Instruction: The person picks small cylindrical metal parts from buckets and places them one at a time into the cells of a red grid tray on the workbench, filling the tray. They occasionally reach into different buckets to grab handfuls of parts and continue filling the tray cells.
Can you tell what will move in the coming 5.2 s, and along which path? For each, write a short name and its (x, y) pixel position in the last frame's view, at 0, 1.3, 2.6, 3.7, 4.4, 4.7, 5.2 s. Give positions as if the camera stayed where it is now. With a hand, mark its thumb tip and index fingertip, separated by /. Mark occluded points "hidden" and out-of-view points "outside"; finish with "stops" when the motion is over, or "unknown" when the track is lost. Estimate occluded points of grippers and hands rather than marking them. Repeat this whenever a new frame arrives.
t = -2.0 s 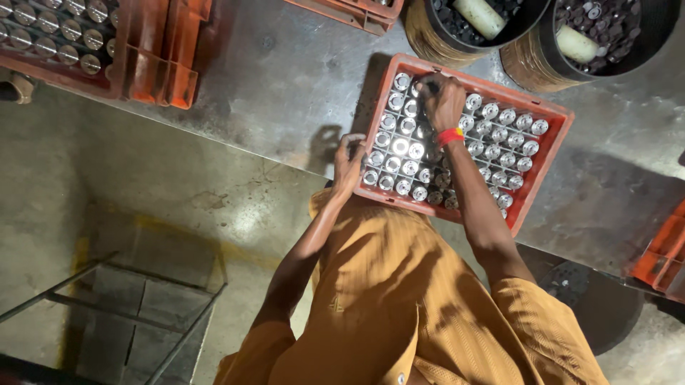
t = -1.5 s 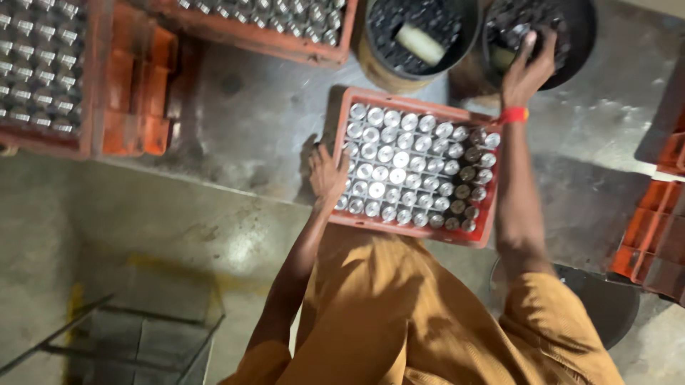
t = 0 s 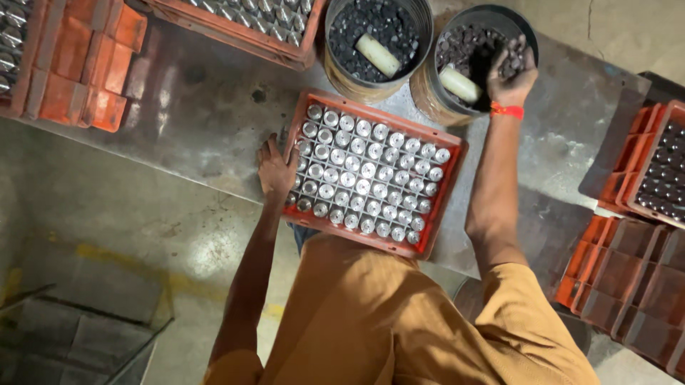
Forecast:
first handful of small dark parts: (514, 59) (331, 199) (327, 215) (320, 206) (314, 201) (316, 203) (329, 202)
left hand: (297, 147)/(274, 133) (323, 181)/(339, 182) (329, 197)/(338, 197) (322, 191)/(326, 186) (312, 180)/(315, 190) (312, 179)/(319, 181) (328, 178)/(328, 172)
right hand: (537, 28)/(531, 17) (336, 189)/(339, 182) (337, 205)/(336, 197) (340, 193)/(343, 187) (354, 181)/(355, 177) (343, 175)/(346, 171) (336, 187)/(337, 179)

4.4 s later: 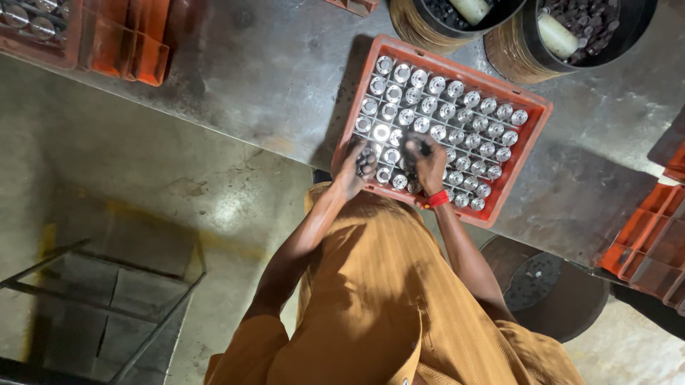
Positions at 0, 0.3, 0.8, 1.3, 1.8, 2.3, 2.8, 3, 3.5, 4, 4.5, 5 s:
first handful of small dark parts: (366, 163) (366, 164) (380, 163) (372, 153) (377, 146) (376, 126) (370, 136) (372, 137) (374, 158) (384, 174) (385, 174) (397, 184)
left hand: (365, 139)/(367, 151) (364, 139)/(370, 141) (380, 137)/(378, 131) (376, 132)/(379, 133) (378, 128)/(383, 127) (382, 116)/(387, 106) (369, 117)/(375, 119) (376, 117)/(386, 115) (376, 141)/(383, 146) (392, 157)/(397, 149) (386, 158)/(396, 163) (404, 171)/(409, 162)
right hand: (409, 142)/(410, 136) (396, 135)/(399, 130) (390, 147)/(392, 139) (408, 111)/(413, 106) (412, 109)/(414, 104) (408, 107)/(409, 99) (419, 79)/(424, 75) (422, 78)/(426, 74) (410, 174)/(413, 168) (401, 180)/(404, 173) (418, 190)/(422, 185) (411, 181)/(409, 172)

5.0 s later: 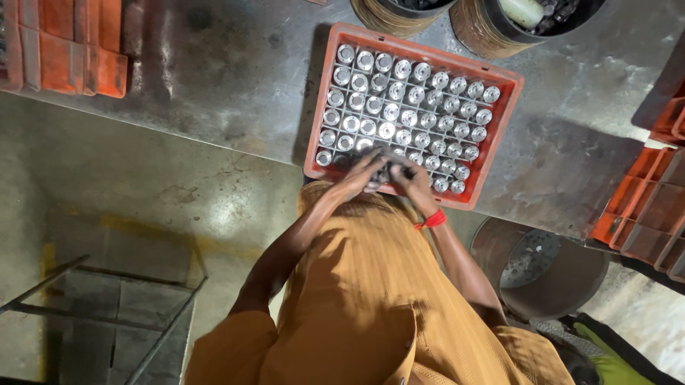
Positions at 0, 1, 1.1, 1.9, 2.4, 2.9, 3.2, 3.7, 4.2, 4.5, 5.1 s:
first handful of small dark parts: (378, 172) (354, 162) (356, 162) (356, 161) (352, 157) (356, 154) (361, 151) (359, 143) (357, 142) (361, 141) (367, 137)
left hand: (383, 159)/(388, 149) (355, 144)/(359, 142) (358, 144)/(361, 141) (357, 139)/(365, 137) (354, 132)/(359, 132) (351, 128)/(360, 136) (358, 124)/(364, 133) (362, 121)/(370, 122) (360, 120)/(364, 120) (367, 117)/(370, 120) (374, 111)/(372, 114)
right hand: (391, 169)/(389, 160) (382, 153)/(386, 149) (382, 149)/(387, 146) (389, 124)/(395, 120) (398, 120)/(398, 117) (400, 102)/(402, 99) (396, 115)/(399, 108) (392, 111)/(395, 104) (396, 89)/(404, 83) (391, 91)/(404, 83) (372, 122)/(371, 112)

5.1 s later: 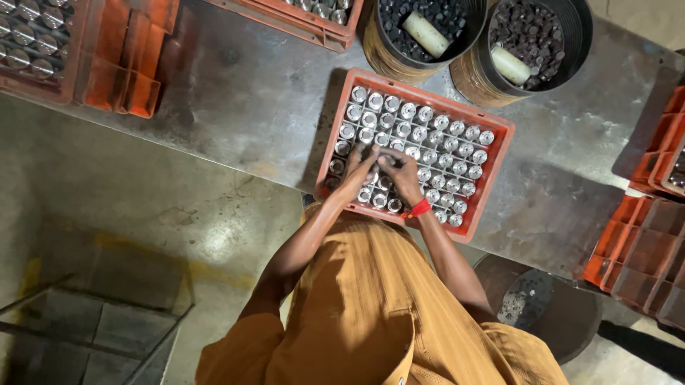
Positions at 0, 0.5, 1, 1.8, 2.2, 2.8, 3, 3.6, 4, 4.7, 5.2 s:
first handful of small dark parts: (371, 171) (360, 168) (357, 165) (364, 188) (373, 193) (376, 188) (370, 188) hidden hidden hidden hidden
second handful of small dark parts: hidden hidden hidden hidden hidden hidden hidden hidden hidden (543, 37) (485, 113)
shiny silver cylindrical part: hidden hidden hidden hidden hidden hidden hidden (474, 109) hidden hidden (555, 44)
left hand: (380, 148)/(377, 151) (370, 146)/(372, 147) (368, 153)/(367, 146) (372, 168)/(377, 174) (379, 174)/(381, 173) (385, 177)/(384, 168) (375, 169)/(375, 167) (354, 171)/(349, 167) (347, 172)/(338, 167) (340, 168)/(330, 163) (348, 168)/(344, 163)
right hand: (377, 157)/(376, 148) (403, 124)/(406, 119) (405, 118)/(405, 117) (401, 185)/(404, 185) (397, 186)/(398, 180) (400, 174)/(398, 170) (397, 175)/(399, 168) (469, 102)/(475, 100) (495, 26)/(511, 8) (549, 3)/(540, 6) (504, 85)/(492, 94)

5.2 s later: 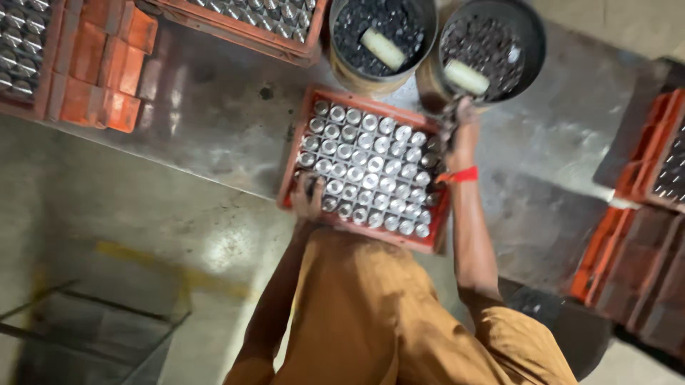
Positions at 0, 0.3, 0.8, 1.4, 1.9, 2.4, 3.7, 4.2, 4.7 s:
second handful of small dark parts: (448, 124) (355, 194) (354, 187) (344, 191) (310, 196) (319, 199) (354, 216) (369, 218) (361, 213)
left hand: (320, 178)/(317, 174) (351, 171)/(371, 178) (348, 165)/(372, 160) (347, 173)/(356, 170) (305, 181)/(316, 183) (315, 180)/(324, 179) (355, 197)/(366, 197) (377, 203)/(378, 205) (364, 199)/(368, 196)
right hand: (465, 97)/(454, 105) (357, 174)/(357, 175) (393, 160)/(401, 154) (389, 146)/(392, 142) (335, 161)/(321, 156) (399, 142)/(402, 137) (378, 229)/(379, 227) (385, 210)/(386, 205) (383, 201)/(385, 197)

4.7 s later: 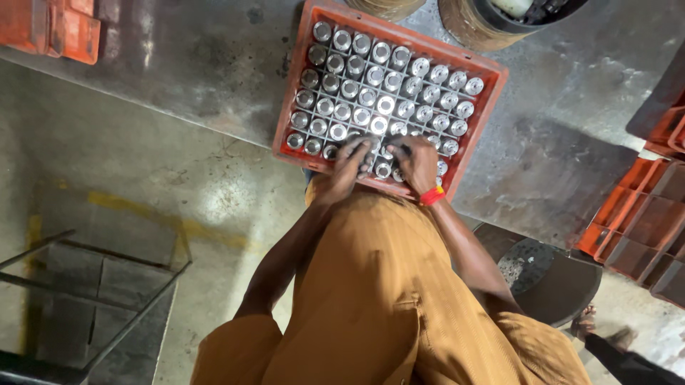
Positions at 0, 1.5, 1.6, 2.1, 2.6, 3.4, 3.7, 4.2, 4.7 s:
second handful of small dark parts: (366, 160) (364, 147) (363, 146) (380, 150) (363, 146) (365, 147) (364, 146) (377, 164) (381, 164)
left hand: (370, 145)/(374, 141) (362, 126)/(367, 132) (362, 123)/(368, 134) (385, 133)/(387, 125) (364, 124)/(366, 126) (360, 125)/(368, 131) (362, 122)/(368, 129) (379, 135)/(392, 144) (388, 143)/(394, 146)
right hand: (391, 147)/(394, 143) (408, 113)/(414, 109) (406, 108)/(412, 104) (388, 139)/(386, 133) (414, 83)/(420, 78) (420, 68)/(426, 63) (425, 63)/(428, 58) (405, 163)/(408, 157) (400, 173)/(405, 170)

